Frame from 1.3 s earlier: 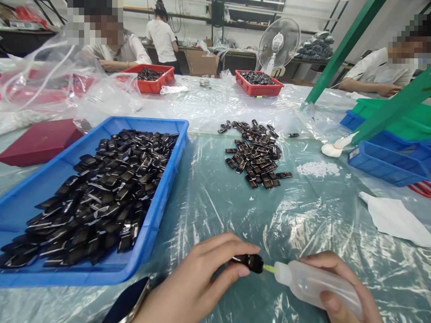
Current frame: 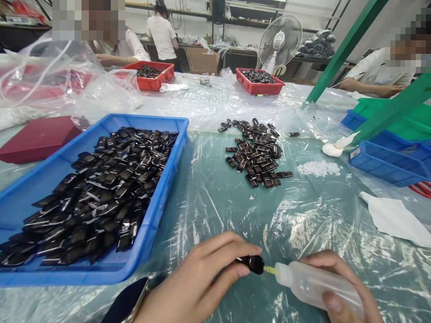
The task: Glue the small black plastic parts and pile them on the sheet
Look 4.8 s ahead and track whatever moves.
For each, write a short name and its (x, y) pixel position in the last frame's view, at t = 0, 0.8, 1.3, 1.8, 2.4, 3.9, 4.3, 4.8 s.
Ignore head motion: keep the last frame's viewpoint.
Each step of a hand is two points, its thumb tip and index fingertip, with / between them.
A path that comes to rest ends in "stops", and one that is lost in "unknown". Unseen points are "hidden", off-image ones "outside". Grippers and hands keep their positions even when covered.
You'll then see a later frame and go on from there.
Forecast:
translucent glue bottle with yellow tip: hidden hidden (325, 219) (325, 220) (325, 220) (325, 220) (331, 224) (334, 225)
small black plastic part: (251, 263) (237, 238) (219, 216) (224, 226) (228, 235) hidden hidden hidden
left hand: (245, 267)/(266, 257) (233, 244)/(246, 229) (220, 218)/(229, 214) (223, 226)/(234, 218) (227, 237)/(240, 227) (148, 229)/(155, 194) (231, 183)/(235, 174) (224, 219)/(232, 223)

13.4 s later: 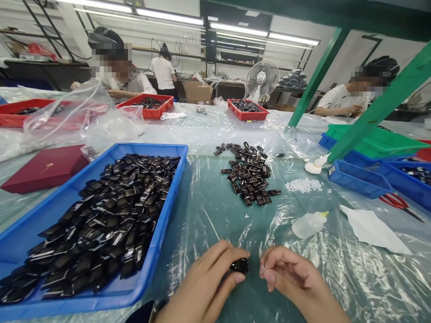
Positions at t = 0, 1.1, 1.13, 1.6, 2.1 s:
left hand: (239, 269)/(256, 255) (186, 196)/(183, 177) (193, 196)/(193, 182) (234, 196)/(235, 188) (221, 264)/(230, 268)
right hand: (265, 263)/(265, 273) (319, 231)/(340, 209) (315, 230)/(331, 210) (306, 233)/(302, 221) (305, 237)/(298, 224)

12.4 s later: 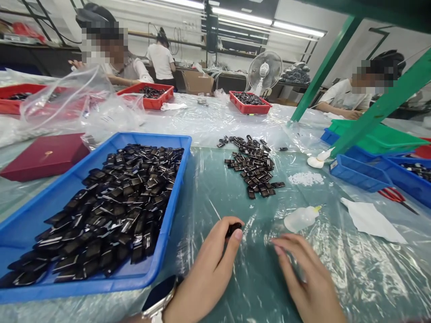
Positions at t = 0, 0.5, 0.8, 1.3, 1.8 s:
left hand: (242, 231)/(246, 227) (241, 227)/(246, 226) (240, 227)/(246, 225) (240, 226)/(248, 225) (246, 237)/(256, 227)
right hand: (283, 252)/(274, 245) (252, 232)/(238, 229) (249, 235)/(240, 236) (251, 232)/(241, 230) (261, 220)/(255, 221)

